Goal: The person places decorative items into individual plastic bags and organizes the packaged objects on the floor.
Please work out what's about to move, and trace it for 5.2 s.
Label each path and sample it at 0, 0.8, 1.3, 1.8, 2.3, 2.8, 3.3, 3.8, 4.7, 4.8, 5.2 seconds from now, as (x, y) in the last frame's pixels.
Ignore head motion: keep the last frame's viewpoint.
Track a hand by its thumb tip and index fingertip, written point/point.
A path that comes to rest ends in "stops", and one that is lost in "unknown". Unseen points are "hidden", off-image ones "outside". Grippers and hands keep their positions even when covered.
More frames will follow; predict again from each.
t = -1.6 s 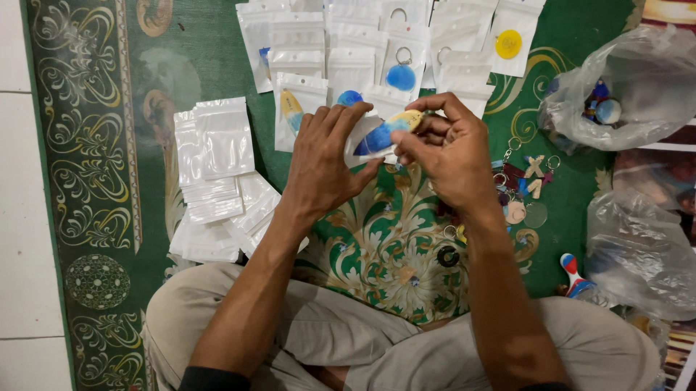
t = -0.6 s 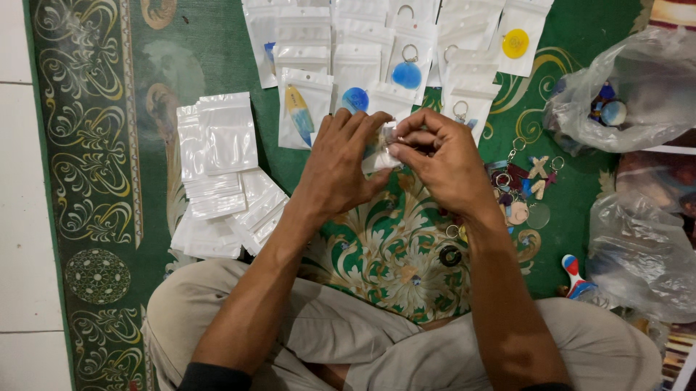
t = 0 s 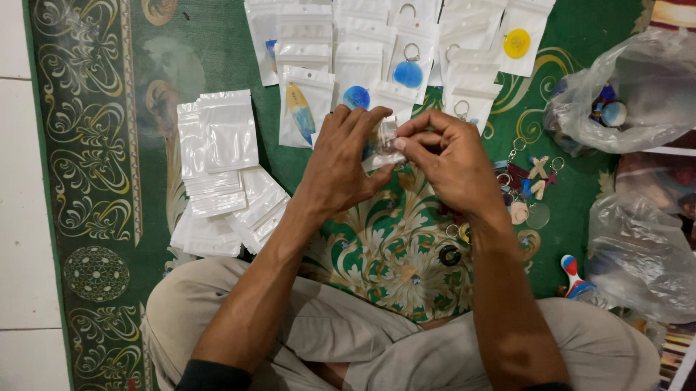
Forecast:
blue and yellow surfboard keychain: hidden (373, 137) (380, 133) (376, 149) (374, 153) (368, 151) (367, 160) (362, 156) (364, 154) (360, 157) (359, 170)
left hand: (387, 165)/(392, 108) (389, 162)/(387, 103) (392, 160)/(376, 106) (387, 150)/(388, 132) (389, 153)/(393, 139) (388, 151)/(389, 140) (379, 132)/(386, 137) (371, 125)/(375, 132) (370, 117)/(371, 120) (367, 119)/(369, 122) (379, 130)/(377, 132)
right hand: (397, 141)/(393, 130) (397, 142)/(386, 121) (401, 121)/(412, 105) (397, 133)/(400, 115) (390, 145)/(389, 116) (383, 139)/(385, 120) (386, 141)/(376, 126) (384, 129)/(398, 112) (385, 129)/(384, 131) (381, 133)/(381, 136) (368, 134)/(375, 139)

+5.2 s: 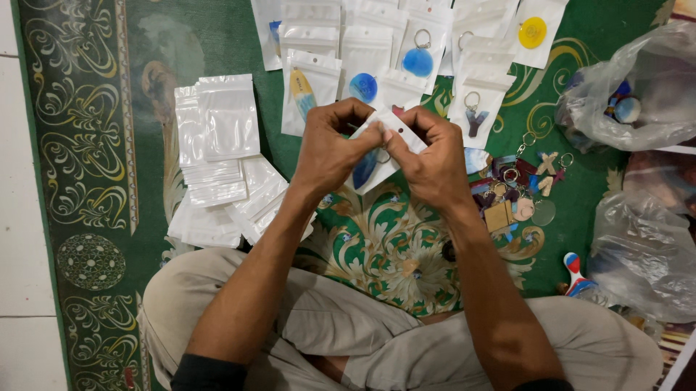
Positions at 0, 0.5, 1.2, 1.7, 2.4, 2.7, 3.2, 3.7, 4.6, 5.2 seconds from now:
blue and yellow surfboard keychain: (367, 163) (370, 156) (378, 161) (381, 157) (388, 147) (388, 148) (382, 155) (387, 151) (376, 136) (324, 139)
small white zip bag: (381, 149) (377, 147) (383, 152) (385, 148) (391, 138) (389, 139) (386, 143) (389, 136) (378, 123) (331, 129)
left hand: (388, 122)/(386, 124) (373, 112)/(370, 116) (378, 119)/(361, 132) (377, 107)/(365, 127) (380, 111)/(376, 119) (375, 110)/(370, 116) (378, 117)/(375, 121) (381, 117)/(379, 119) (366, 98)/(363, 101) (248, 68)/(247, 104)
right hand: (378, 125)/(384, 131) (395, 128)/(403, 140) (400, 122)/(414, 144) (402, 115)/(415, 137) (409, 108)/(418, 125) (404, 113)/(411, 115) (398, 119)/(403, 123) (393, 125)/(399, 127) (376, 144)/(386, 137) (334, 146)/(349, 144)

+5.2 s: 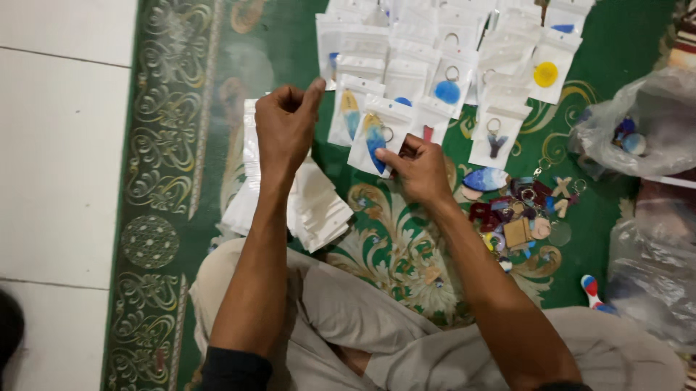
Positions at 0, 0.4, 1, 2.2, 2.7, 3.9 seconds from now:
blue and yellow surfboard keychain: (375, 142) (343, 134) (339, 128) hidden (371, 119) (371, 119)
small white zip bag: (380, 136) (349, 125) (348, 119) (368, 110) stops
small white zip bag: (254, 119) (254, 119) (282, 110) (398, 122) (396, 142) (422, 146)
left hand: (322, 83)/(314, 112) (309, 140)/(272, 115) (286, 131)/(261, 103) (378, 136)/(398, 117) (400, 146)/(387, 141) (417, 134)/(419, 133)
right hand: (377, 155)/(389, 154) (342, 136)/(354, 130) (351, 136)/(377, 120) (429, 114)/(419, 125) (431, 143)/(437, 154) (419, 136)/(423, 139)

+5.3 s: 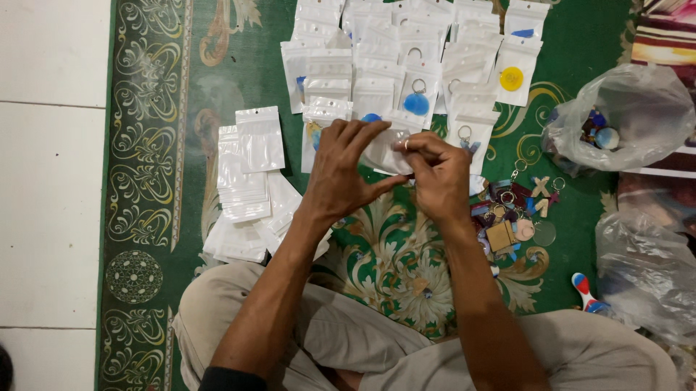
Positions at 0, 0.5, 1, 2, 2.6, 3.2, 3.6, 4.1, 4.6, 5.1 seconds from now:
small white zip bag: (386, 152) (388, 176) (392, 179) (395, 186) (390, 187) (383, 168) (387, 176) stops
left hand: (404, 180)/(390, 120) (384, 176)/(402, 145) (388, 178)/(406, 148) (388, 180)/(396, 175) (402, 215)/(405, 163) (400, 192)/(392, 143) (402, 200)/(387, 158) (407, 198)/(400, 169) (394, 190)/(393, 179) (396, 187)/(405, 181)
right hand: (401, 149)/(394, 148) (392, 174)/(373, 176) (381, 185)/(366, 191) (396, 187)/(401, 207) (374, 183)/(388, 211) (398, 158)/(387, 160) (497, 171)/(498, 164) (509, 192)/(508, 177) (494, 197)/(507, 186) (514, 192)/(511, 185)

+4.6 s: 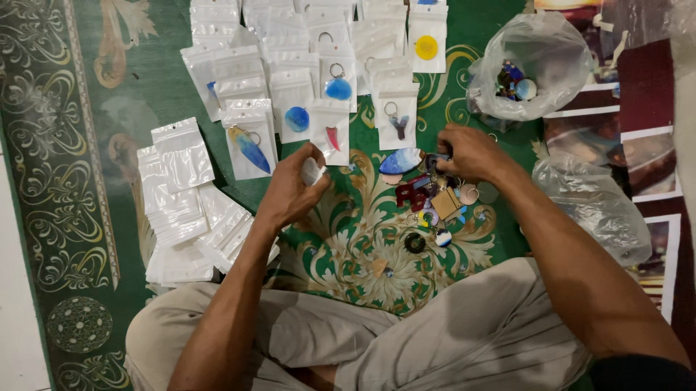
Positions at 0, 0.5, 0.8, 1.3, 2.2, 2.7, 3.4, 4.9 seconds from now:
small white zip bag: (312, 171) (316, 171) (317, 172) (313, 164) (285, 158) (275, 157) (282, 159) (273, 157)
purple and blue letter L keychain: hidden (449, 150) (444, 139) (363, 151) (315, 150) (316, 154) (321, 144) (321, 150)
left hand: (326, 179)/(323, 168) (328, 176)/(335, 168) (331, 177)/(339, 166) (349, 166)/(344, 149) (318, 158)/(312, 156) (310, 157)/(310, 139) (315, 167)/(315, 144) (315, 159)/(309, 140)
right hand: (433, 166)/(444, 153) (448, 158)/(445, 152) (448, 145)/(440, 153) (371, 156)/(369, 162) (327, 138)/(324, 141) (334, 137)/(333, 147) (338, 142)/(330, 128) (338, 140)/(332, 117)

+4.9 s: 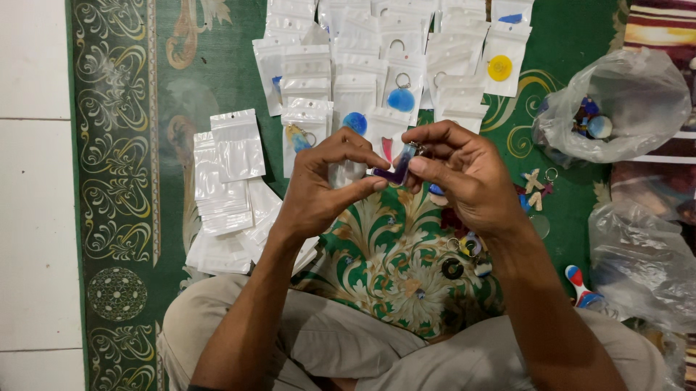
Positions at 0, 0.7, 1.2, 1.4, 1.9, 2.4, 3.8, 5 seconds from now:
small white zip bag: (347, 174) (342, 179) (344, 183) (342, 183) (342, 180) (345, 167) (375, 179) (374, 135)
purple and blue letter L keychain: (395, 173) (399, 176) (398, 189) (396, 188) (393, 184) (386, 164) (376, 174) (387, 144)
left hand: (390, 182)/(387, 162) (388, 188)/(389, 172) (387, 200)/(390, 185) (387, 200)/(390, 185) (386, 196)/(388, 181) (377, 169)/(379, 156) (390, 186)/(389, 119) (356, 145)/(353, 130)
right hand: (412, 163)/(408, 137) (419, 152)/(411, 136) (426, 148)/(431, 133) (427, 149)/(432, 131) (430, 142)/(427, 128) (441, 130)/(425, 120) (383, 168)/(387, 159) (409, 145)/(415, 149)

